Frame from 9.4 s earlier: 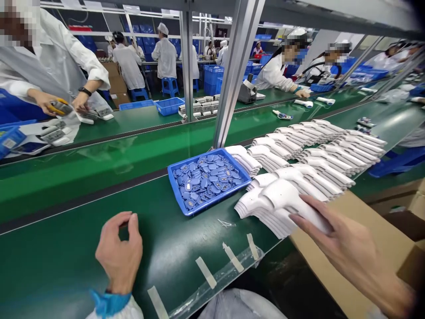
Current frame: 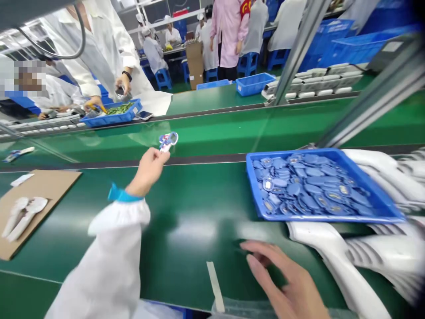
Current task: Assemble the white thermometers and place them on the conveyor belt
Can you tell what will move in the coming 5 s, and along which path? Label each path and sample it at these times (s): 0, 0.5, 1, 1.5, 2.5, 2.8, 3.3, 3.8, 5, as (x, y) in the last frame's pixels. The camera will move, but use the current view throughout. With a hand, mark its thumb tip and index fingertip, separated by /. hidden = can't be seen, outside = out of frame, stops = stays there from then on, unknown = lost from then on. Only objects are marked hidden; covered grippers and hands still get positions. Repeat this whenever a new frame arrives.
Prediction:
thermometer body with circuit board: (168, 142) (253, 275) (269, 296) (253, 264) (242, 281) (242, 283) (260, 280) (249, 274) (239, 280)
white thermometer half shell: (330, 245) (330, 245) (330, 245) (330, 245) (330, 245) (330, 245) (324, 241) hidden (239, 278)
left hand: (169, 156)/(163, 163) (244, 286)/(233, 260) (265, 294)/(265, 286) (250, 269)/(241, 256) (266, 313)/(252, 281) (270, 314)/(258, 289) (246, 272)/(246, 262) (242, 274)/(243, 258) (257, 292)/(256, 274)

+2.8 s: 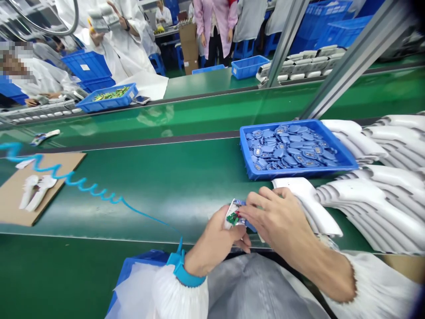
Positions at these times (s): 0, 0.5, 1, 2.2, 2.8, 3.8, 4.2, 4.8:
thermometer body with circuit board: (235, 214) (249, 212) (240, 209) (233, 210) (237, 210) (228, 182) (236, 189) (238, 195)
white thermometer half shell: (305, 195) (299, 190) hidden (233, 214) (236, 215) (227, 188) (234, 194) (236, 200)
small blue battery cover: hidden hidden hidden hidden hidden (244, 176) (246, 180) (250, 186)
left hand: (254, 224)/(247, 218) (238, 205)/(238, 205) (234, 205)/(236, 203) (246, 218)/(245, 210) (254, 220)/(246, 211) (235, 190)/(228, 189) (241, 197)/(238, 193) (242, 200)/(245, 191)
right hand: (249, 204)/(248, 213) (306, 200)/(314, 194) unknown

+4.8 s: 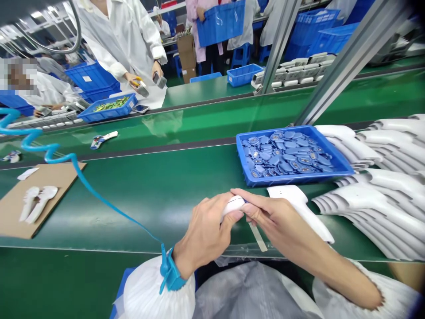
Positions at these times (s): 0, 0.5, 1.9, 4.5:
thermometer body with circuit board: (234, 204) (235, 204) (240, 228) (196, 110)
thermometer body with circuit board: (104, 139) (104, 139) (104, 139) (168, 116)
white thermometer half shell: (234, 208) (233, 208) (241, 230) (196, 110)
left hand: (238, 210)/(242, 200) (238, 207)/(241, 203) (224, 197)/(219, 219) (164, 131)/(159, 133)
right hand: (244, 203)/(230, 193) (249, 202)/(239, 189) (245, 229)/(246, 229) (253, 202)/(246, 193)

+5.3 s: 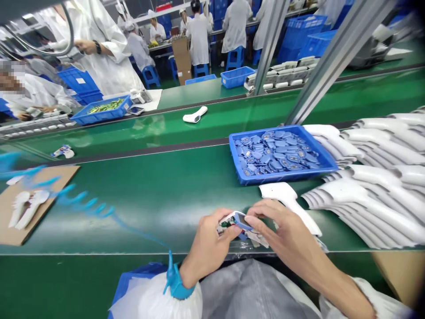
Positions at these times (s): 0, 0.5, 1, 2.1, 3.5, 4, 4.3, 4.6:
thermometer body with circuit board: (238, 223) (218, 197) (215, 201) (234, 219) (232, 232) (227, 227) (223, 225) (212, 205)
white thermometer half shell: (288, 198) (288, 198) (295, 212) (231, 224) (229, 239) (228, 230) (228, 225) (210, 211)
left hand: (240, 225)/(241, 221) (216, 199)/(216, 199) (207, 192)/(218, 199) (246, 237)/(239, 216) (234, 247)/(229, 224) (240, 233)/(240, 224) (252, 231)/(241, 219) (216, 216)/(209, 212)
right hand: (250, 217)/(248, 223) (278, 211)/(281, 204) (297, 225)/(302, 214) (240, 229)/(232, 206) (243, 258)/(231, 245) (222, 196)/(237, 223) (230, 188)/(237, 210) (236, 165)/(237, 176)

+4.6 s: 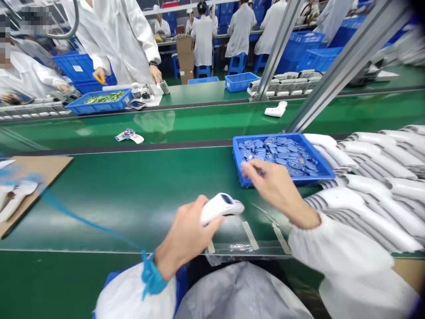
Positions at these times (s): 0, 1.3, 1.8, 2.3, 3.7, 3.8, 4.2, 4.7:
thermometer body with circuit board: (222, 206) (244, 190) (248, 214) (232, 216) (180, 105) stops
thermometer body with circuit board: (129, 136) (129, 136) (129, 136) (129, 136) (202, 119) (217, 131) (240, 206) (240, 215)
white thermometer half shell: (218, 211) (243, 193) (249, 217) (233, 220) (180, 105) stops
small blue battery cover: hidden (246, 195) (249, 215) (250, 234) hidden hidden hidden hidden
left hand: (219, 216)/(211, 213) (234, 200)/(232, 201) (217, 191)/(214, 213) (202, 190)/(208, 204) (206, 127)/(201, 127) (212, 144)/(207, 136) (236, 213)/(231, 207) (243, 224)/(235, 215)
right hand: (241, 167)/(241, 178) (243, 195)/(233, 189) (249, 219)/(243, 214) (233, 211)/(231, 231) unknown

